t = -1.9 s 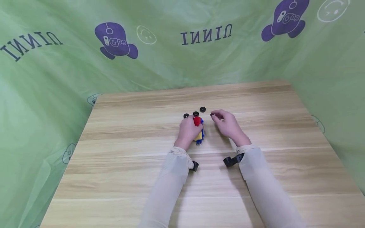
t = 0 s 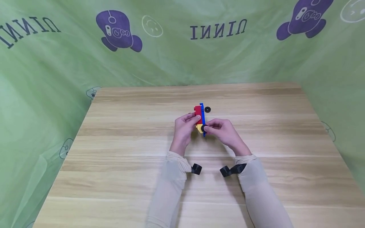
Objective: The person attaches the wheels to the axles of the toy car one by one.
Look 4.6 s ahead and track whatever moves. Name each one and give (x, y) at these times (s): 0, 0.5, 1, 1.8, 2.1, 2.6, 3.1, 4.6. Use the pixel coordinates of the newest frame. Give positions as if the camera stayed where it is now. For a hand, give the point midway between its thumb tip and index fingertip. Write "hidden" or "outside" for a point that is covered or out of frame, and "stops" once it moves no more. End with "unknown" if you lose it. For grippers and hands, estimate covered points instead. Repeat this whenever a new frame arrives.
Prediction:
red, yellow and blue toy car: (200, 119) (200, 119) (196, 118) (196, 118) (197, 118) (200, 119) (205, 121) (207, 122)
black toy wheel: (204, 129) (204, 129) (200, 127) (200, 127) (202, 128) (204, 129) (208, 131) (211, 133)
black toy wheel: (208, 110) (208, 110) (208, 110) (207, 109) (209, 108) (214, 110) (216, 111) (212, 114)
left hand: (199, 114) (200, 114) (194, 114) (195, 112) (196, 113) (199, 114) (204, 115) (207, 117)
right hand: (205, 128) (205, 128) (206, 117) (208, 109) (209, 109) (214, 110) (217, 112) (213, 112)

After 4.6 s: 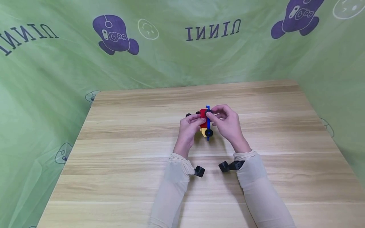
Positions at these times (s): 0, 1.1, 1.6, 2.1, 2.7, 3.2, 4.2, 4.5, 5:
red, yellow and blue toy car: (205, 122) (206, 124) (204, 124) (189, 118) (184, 117) (186, 117) (194, 119) (195, 119) (198, 116)
black toy wheel: (209, 133) (210, 136) (209, 135) (195, 128) (188, 126) (190, 127) (191, 128) (189, 128) (194, 127)
black toy wheel: (209, 113) (210, 116) (207, 116) (192, 109) (185, 108) stops
black toy wheel: (198, 114) (198, 114) (198, 114) (198, 114) (198, 114) (199, 116) (212, 116) (212, 119) (209, 121)
left hand: (205, 117) (205, 121) (203, 120) (188, 113) (182, 111) (184, 111) (192, 114) (193, 114) (197, 114)
right hand: (210, 112) (209, 115) (205, 114) (201, 103) (197, 114) (198, 117) (212, 114) (212, 117) (208, 119)

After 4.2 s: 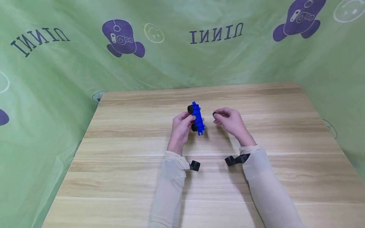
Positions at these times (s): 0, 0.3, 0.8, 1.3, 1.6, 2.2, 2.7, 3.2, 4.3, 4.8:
red, yellow and blue toy car: (197, 118) (198, 118) (201, 116) (202, 115) (203, 115) (203, 115) (202, 116) (203, 115) (204, 115) (199, 112)
black toy wheel: (215, 115) (214, 118) (211, 119) (209, 124) (207, 125) (206, 126) (203, 126) (202, 124) (202, 126) (197, 121)
left hand: (195, 114) (197, 114) (200, 114) (202, 112) (203, 112) (205, 113) (204, 114) (204, 111) (204, 113) (199, 110)
right hand: (215, 114) (215, 117) (211, 119) (210, 122) (209, 123) (206, 124) (205, 125) (206, 119) (204, 120) (204, 116)

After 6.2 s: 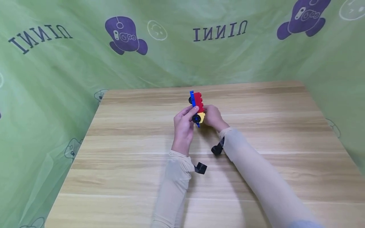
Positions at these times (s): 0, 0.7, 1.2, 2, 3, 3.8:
red, yellow and blue toy car: (197, 109) (205, 112) (210, 114) (216, 118) (218, 121) (212, 117)
black toy wheel: (190, 100) (199, 103) (203, 104) (211, 106) (211, 110) hidden
black toy wheel: (196, 118) (204, 122) (207, 124) (214, 128) (216, 132) (205, 126)
black toy wheel: hidden (220, 107) (218, 106) (217, 109) (217, 111) (210, 107)
left hand: (198, 105) (206, 109) unknown
right hand: (204, 115) (220, 107) (217, 106) (218, 106) (220, 107) (218, 119)

